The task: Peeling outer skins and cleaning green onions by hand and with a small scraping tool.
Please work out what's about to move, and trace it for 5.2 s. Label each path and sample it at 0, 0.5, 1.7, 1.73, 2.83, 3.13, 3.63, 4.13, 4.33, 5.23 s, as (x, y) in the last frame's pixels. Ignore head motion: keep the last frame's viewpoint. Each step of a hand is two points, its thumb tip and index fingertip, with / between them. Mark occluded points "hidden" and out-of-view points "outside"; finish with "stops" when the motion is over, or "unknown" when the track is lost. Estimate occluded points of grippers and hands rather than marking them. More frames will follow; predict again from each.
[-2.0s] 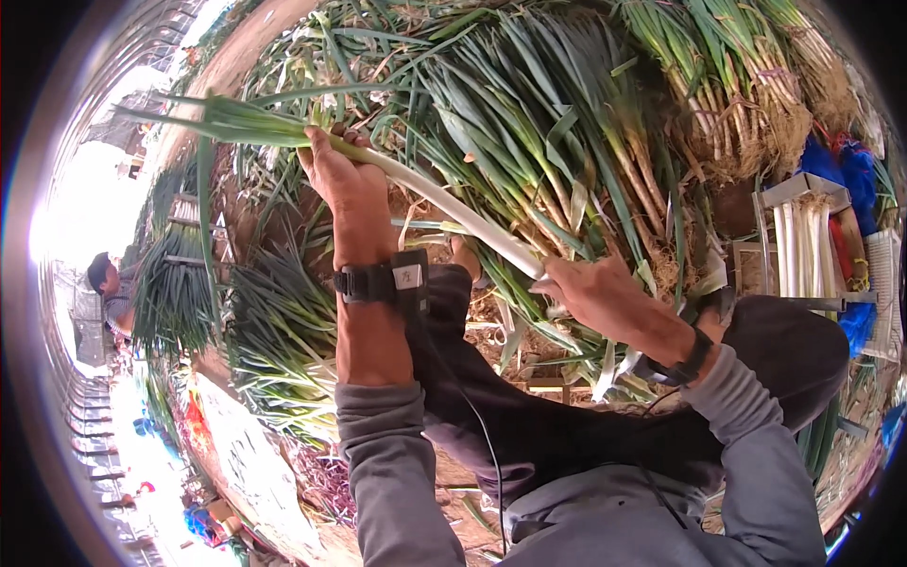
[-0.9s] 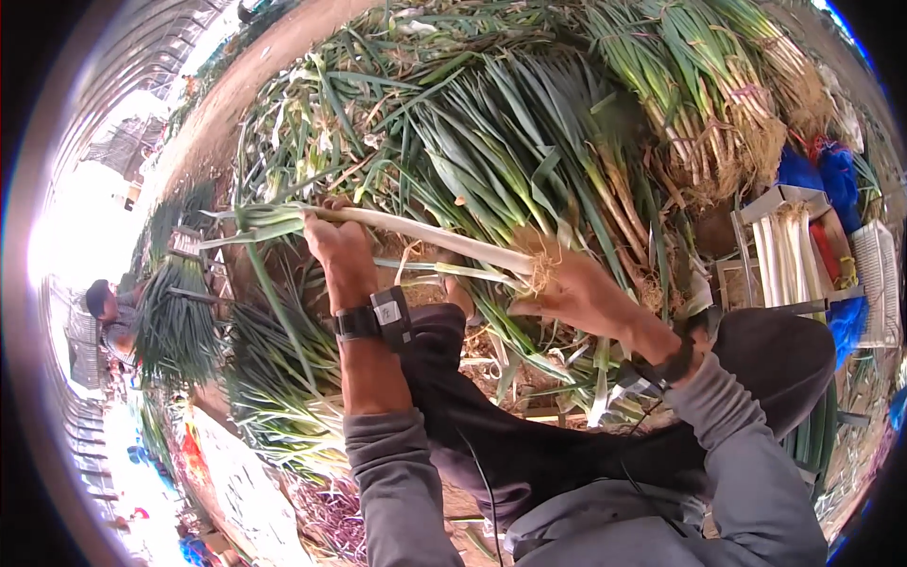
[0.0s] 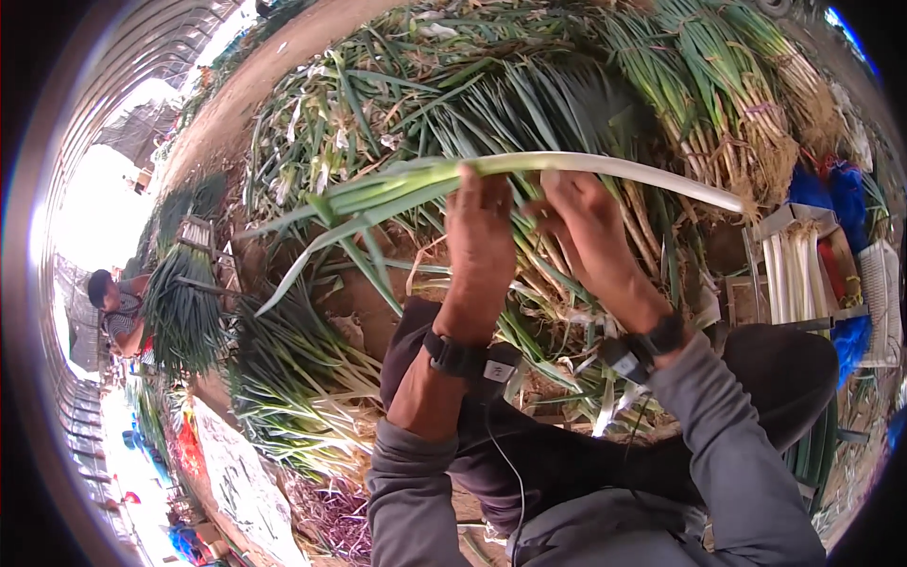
green onion with long white stalk: (524, 162) hidden (851, 293) (851, 293) hidden hidden hidden hidden hidden hidden
green onion with fanned leaves: hidden hidden hidden hidden (602, 241) (601, 177) (505, 199) (479, 192) (477, 187) (511, 186)
left hand: (457, 169)/(478, 165) (530, 168)/(541, 164) (582, 167)/(590, 168) (564, 168)/(573, 169) (481, 179)/(496, 181) (495, 168)/(504, 171) (449, 148)/(484, 137) (411, 156)/(478, 140) (400, 154)/(472, 136) (510, 158)/(471, 127)

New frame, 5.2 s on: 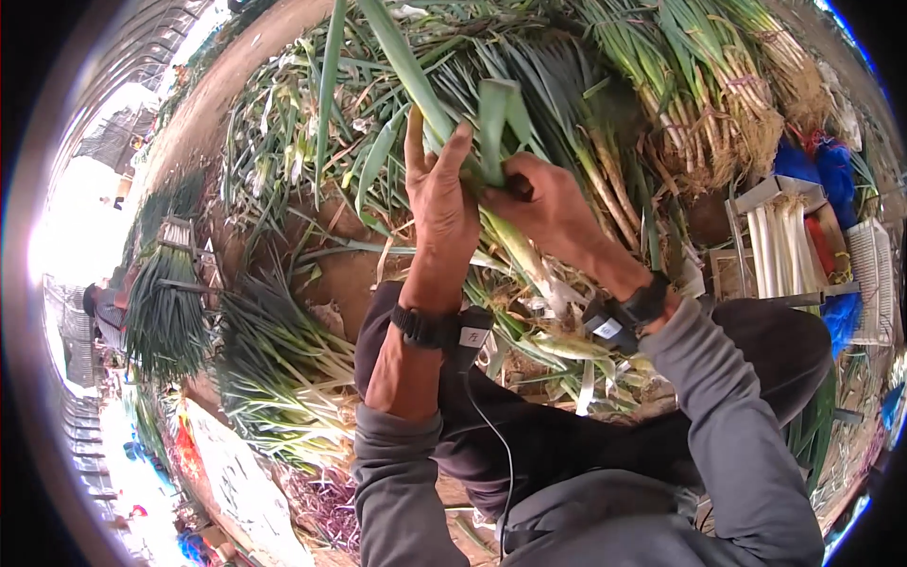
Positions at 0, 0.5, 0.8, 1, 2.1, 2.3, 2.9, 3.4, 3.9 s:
green onion with fanned leaves: (465, 163) (395, 172) (360, 181) (386, 182) (369, 191) (330, 201) (337, 201) (332, 207) (374, 187)
left hand: (459, 133)/(423, 106) (363, 130)/(341, 116) (297, 144)/(315, 127) (324, 137)/(353, 117) (292, 152)/(334, 121) (251, 167)/(291, 134) (253, 163)/(291, 142) (284, 183)/(307, 172) (326, 159)/(351, 158)
right hand: (485, 200)/(498, 184) (569, 340)/(569, 327) (567, 316)/(571, 302) (514, 230)/(515, 222) (545, 303)/(549, 299) (567, 358)/(576, 352) (510, 321)/(505, 291) (504, 323)/(519, 329) (588, 356)/(592, 348)

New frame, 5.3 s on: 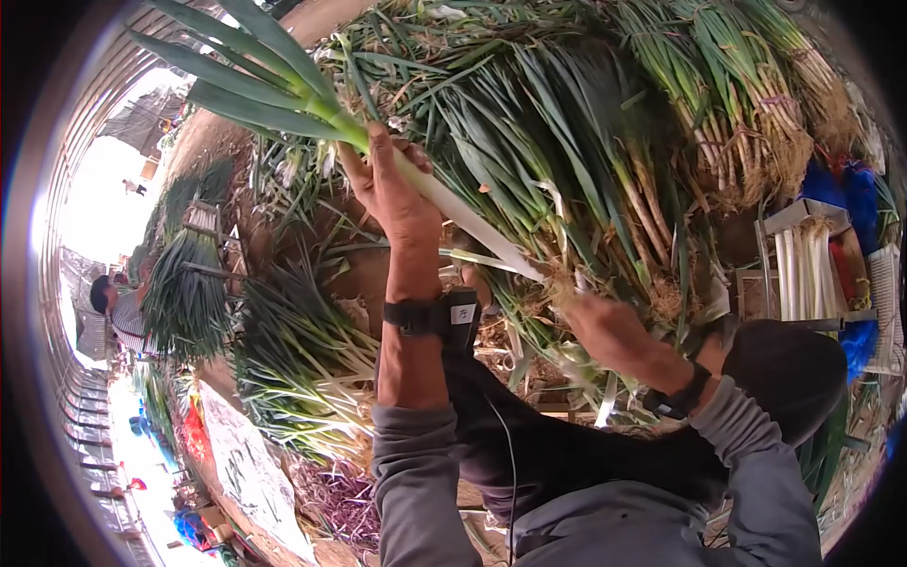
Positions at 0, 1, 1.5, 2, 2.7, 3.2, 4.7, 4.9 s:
green onion with fanned leaves: (404, 167) (425, 155) (468, 162) (420, 169) (407, 182) (405, 176) (878, 170) hidden
left hand: (381, 124)/(370, 121) (393, 131)/(413, 128) (399, 135)/(425, 121) (371, 122)/(385, 117) (324, 145)/(351, 142) (337, 159)/(360, 158) (631, 176)/(632, 172) (624, 187)/(623, 181)
right hand: (576, 326)/(574, 316) (528, 262)/(536, 251) (553, 280)/(564, 266) (548, 300)/(555, 290) (566, 283)/(573, 238) (586, 270)/(576, 284) (878, 165)/(864, 169) unknown

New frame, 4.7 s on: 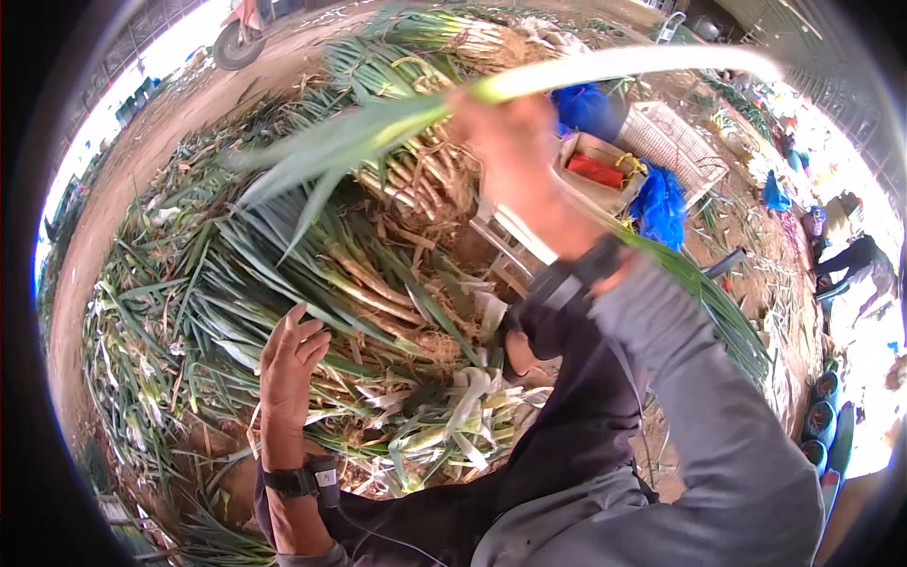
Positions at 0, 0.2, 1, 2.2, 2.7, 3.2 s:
green onion with fanned leaves: (496, 89) (690, 35) (613, 253) (619, 255) (619, 255) hidden
left hand: (282, 327)/(298, 310) (295, 330)/(303, 318) (311, 322)/(315, 315) (326, 351)/(330, 346) (340, 350)/(343, 346) (271, 338)/(282, 326)
right hand: (451, 101)/(447, 120) (660, 52)/(671, 52) (613, 263)/(623, 258) (575, 282)/(586, 276) (581, 274)/(573, 267) (607, 198)/(606, 197)

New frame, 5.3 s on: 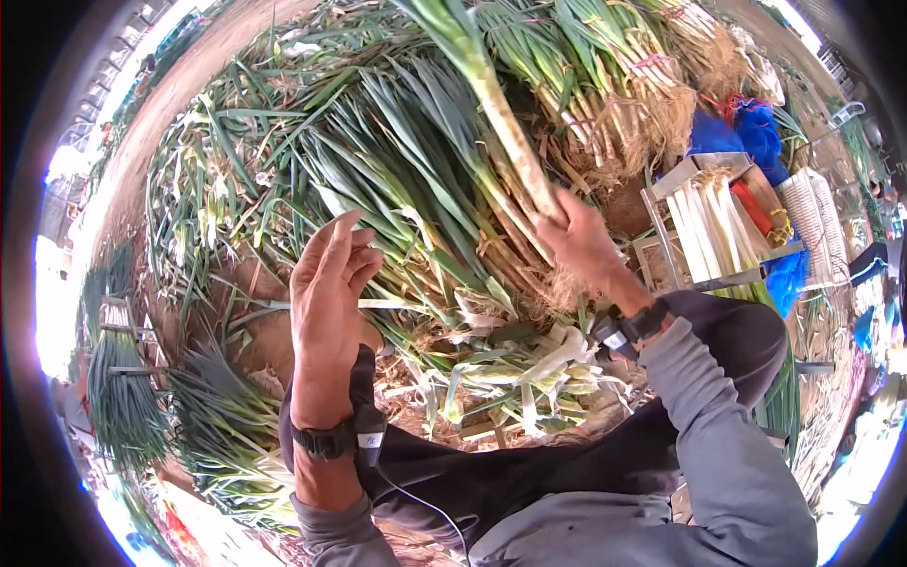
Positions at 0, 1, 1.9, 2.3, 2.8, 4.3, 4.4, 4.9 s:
green onion with brownish skin: (496, 106) (559, 153) (559, 153) hidden hidden hidden hidden hidden
thick green onion with broad leaves: hidden (492, 161) (348, 246) (361, 237) (339, 199) (329, 200) (320, 196) (303, 196)
left hand: (338, 234)/(355, 217) (388, 232)/(403, 220) (299, 214)/(324, 198) (290, 214)/(317, 203) (263, 178)/(275, 160) (268, 197)/(289, 187) (252, 202)/(277, 185) (210, 222)/(231, 204)
right hand: (540, 219)/(542, 194) (506, 235)/(523, 235) (415, 326)/(417, 288) (419, 275)/(410, 270) (575, 340)/(574, 333) (415, 210)/(415, 194) (453, 224)/(453, 210) (491, 279)/(482, 241)

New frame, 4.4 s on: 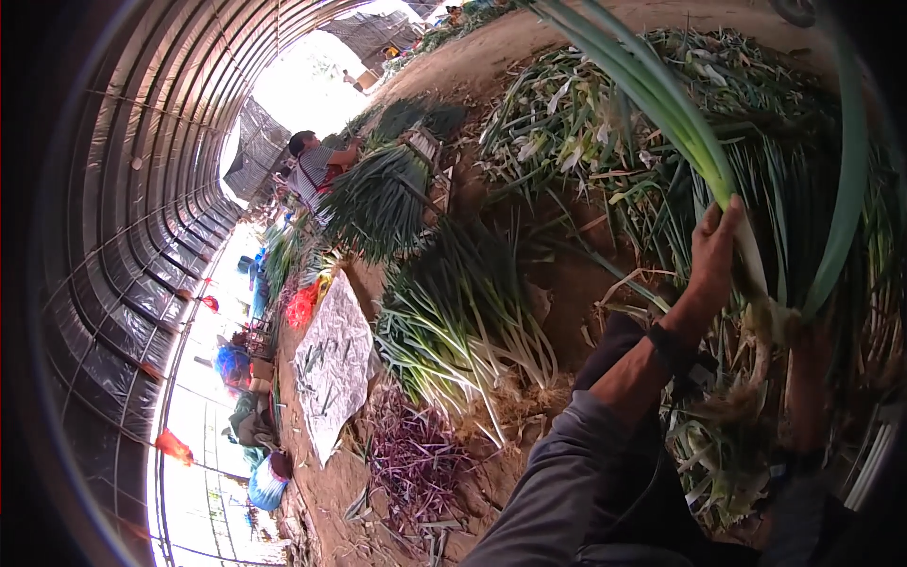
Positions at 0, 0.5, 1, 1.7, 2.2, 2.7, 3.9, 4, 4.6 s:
thick green onion with broad leaves: (740, 227) (721, 223) (688, 229) (670, 232) (684, 235) (668, 212) (690, 226) (715, 246) (689, 224)
left hand: (734, 199)/(742, 201) (708, 184)/(716, 184) (664, 184)/(677, 189) (625, 180)/(640, 193) (648, 187)/(657, 199) (629, 168)/(631, 174) (670, 182)/(692, 194) (700, 200)/(713, 218) (679, 195)/(693, 192)
right hand: (795, 321)/(797, 311) (783, 378)/(799, 348) (746, 329)/(749, 311) (737, 427)/(737, 410) (765, 483)/(771, 474) (743, 470)/(747, 450) (738, 302)/(742, 282) (745, 269)/(741, 256) (747, 253)/(744, 229)

